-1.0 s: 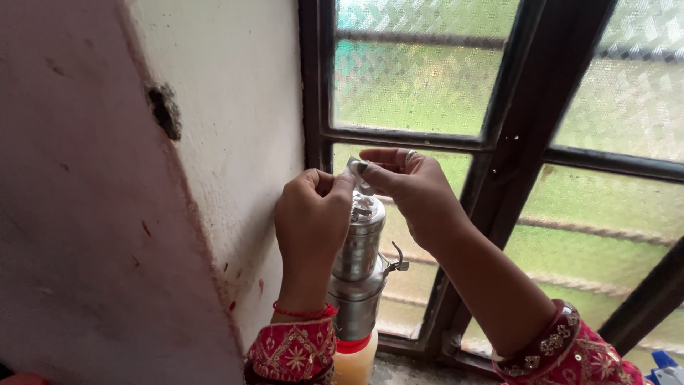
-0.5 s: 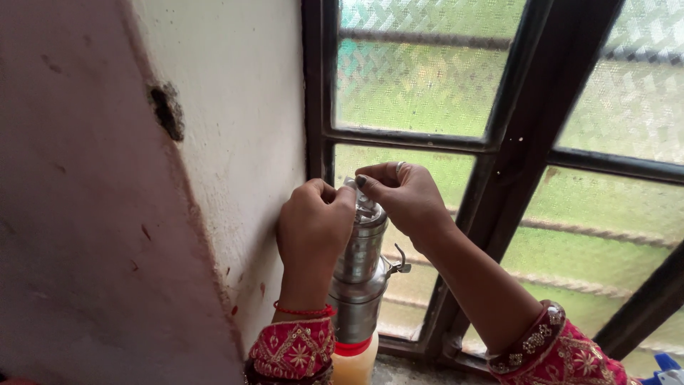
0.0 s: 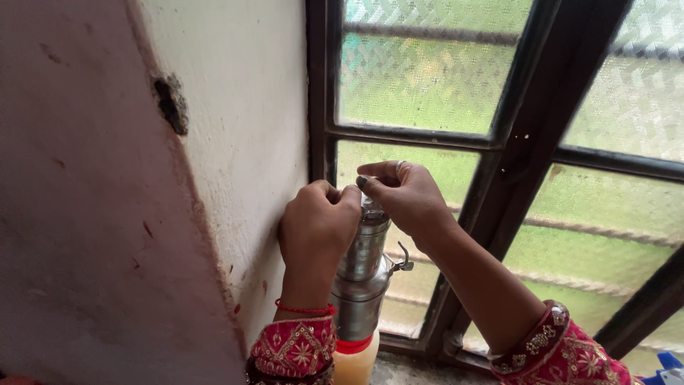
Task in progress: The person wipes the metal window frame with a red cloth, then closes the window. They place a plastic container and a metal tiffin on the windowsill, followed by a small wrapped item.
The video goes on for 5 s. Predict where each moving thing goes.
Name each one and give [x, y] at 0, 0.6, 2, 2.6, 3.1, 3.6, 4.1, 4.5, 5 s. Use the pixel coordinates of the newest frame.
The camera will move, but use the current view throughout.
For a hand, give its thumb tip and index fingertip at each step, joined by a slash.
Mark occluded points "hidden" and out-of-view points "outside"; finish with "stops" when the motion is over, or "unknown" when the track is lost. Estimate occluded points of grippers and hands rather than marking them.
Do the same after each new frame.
silver foil blister pack: [363, 201] hidden [346, 198] stops
left hand: [354, 188]/[341, 204] [356, 178]/[340, 190] [552, 209]/[529, 211] outside outside outside outside outside outside
right hand: [361, 181]/[362, 174] [371, 174]/[384, 149] [556, 218]/[544, 192] outside outside outside outside outside outside

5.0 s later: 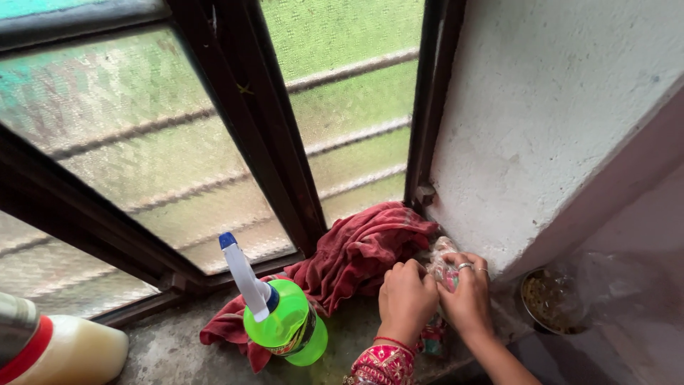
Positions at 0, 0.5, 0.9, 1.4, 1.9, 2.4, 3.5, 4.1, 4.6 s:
small knotted plastic bag bundle: [445, 272] [462, 259] [477, 250] [279, 270] outside [0, 363] [109, 336] [109, 331] [129, 331]
left hand: [429, 276]/[421, 276] [446, 268]/[431, 254] [443, 284]/[422, 248] [280, 363]/[254, 282] outside outside [117, 352]/[89, 350] [107, 343]/[114, 340] [170, 367]/[163, 365]
right hand: [437, 281]/[448, 257] [460, 276]/[477, 245] [457, 274]/[483, 243] [241, 315]/[260, 269] outside outside/[58, 334] [126, 351]/[111, 321] [120, 352]/[102, 319] [161, 382]/[155, 342]

